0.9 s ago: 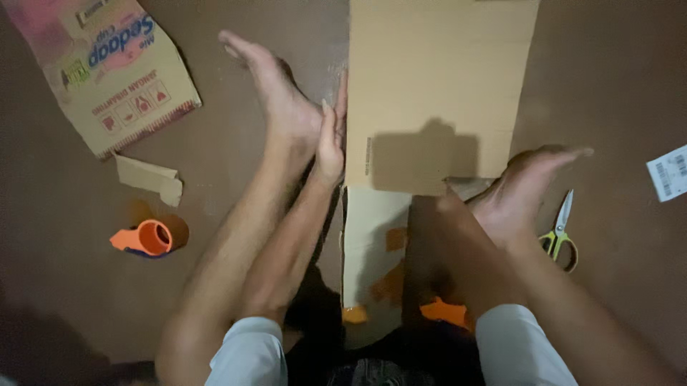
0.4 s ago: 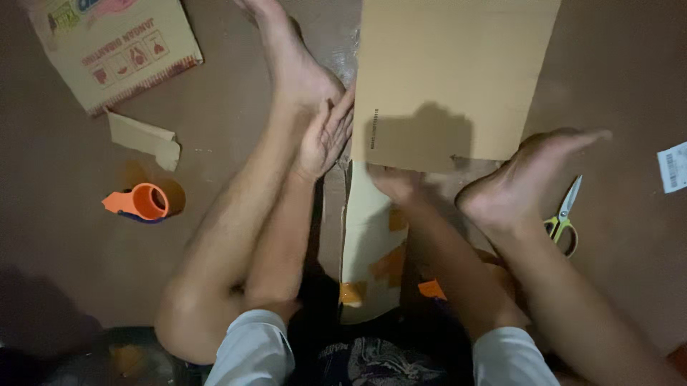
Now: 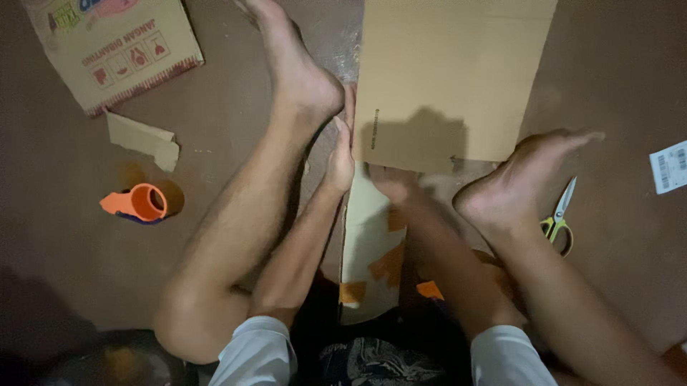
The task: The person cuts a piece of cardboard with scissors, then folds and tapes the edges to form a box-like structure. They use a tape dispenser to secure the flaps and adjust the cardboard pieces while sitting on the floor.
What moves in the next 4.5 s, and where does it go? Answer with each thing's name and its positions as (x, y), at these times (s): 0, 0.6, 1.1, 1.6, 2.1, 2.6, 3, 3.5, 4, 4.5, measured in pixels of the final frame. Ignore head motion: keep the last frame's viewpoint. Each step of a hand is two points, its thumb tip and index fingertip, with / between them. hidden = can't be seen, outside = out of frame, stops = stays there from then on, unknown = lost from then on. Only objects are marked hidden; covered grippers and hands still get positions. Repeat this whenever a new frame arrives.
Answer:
brown creased cardboard sheet: (451, 70) (443, 60) (436, 67) (412, 60) (337, 43) (319, 121) (315, 192) (358, 191) (404, 43) (412, 56)
long pale cardboard box with orange tape: (374, 231) (368, 226) (370, 225) (354, 223) (340, 256) (350, 298) (341, 336) (353, 375) (363, 327) (370, 225)
left hand: (340, 117)/(350, 82) (375, 121)/(354, 84) (376, 128)/(353, 78) (358, 124)/(340, 75) (280, 174)/(266, 147) (277, 250)/(263, 219) (237, 281)/(226, 232) (268, 317)/(251, 252) (332, 122)/(211, 14) (384, 68)/(366, 64)
right hand: (364, 136)/(363, 122) (376, 188)/(382, 157) (390, 108)/(421, 68) (397, 147)/(447, 159) (373, 199)/(374, 178) (370, 267)/(371, 237) (365, 291)/(366, 257) (503, 184)/(497, 142) (456, 131)/(460, 112) (435, 110)/(445, 114)

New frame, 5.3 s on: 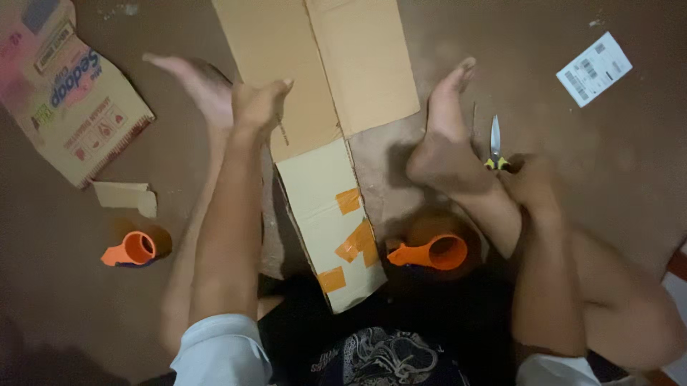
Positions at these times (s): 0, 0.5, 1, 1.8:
brown creased cardboard sheet: (322, 59) (246, 62) (212, 110) (202, 128)
long pale cardboard box with orange tape: (327, 209) (305, 227) (294, 255) (306, 278)
yellow-green handled scissors: (496, 158) (495, 158) (487, 159) (504, 176)
left hand: (287, 83)/(273, 70) (206, 110)/(178, 91) (160, 175)/(135, 149) (158, 216)/(132, 190)
right hand: (492, 169)/(504, 162) (484, 173)/(506, 161) (450, 71)/(446, 78) (299, 223)/(295, 213)

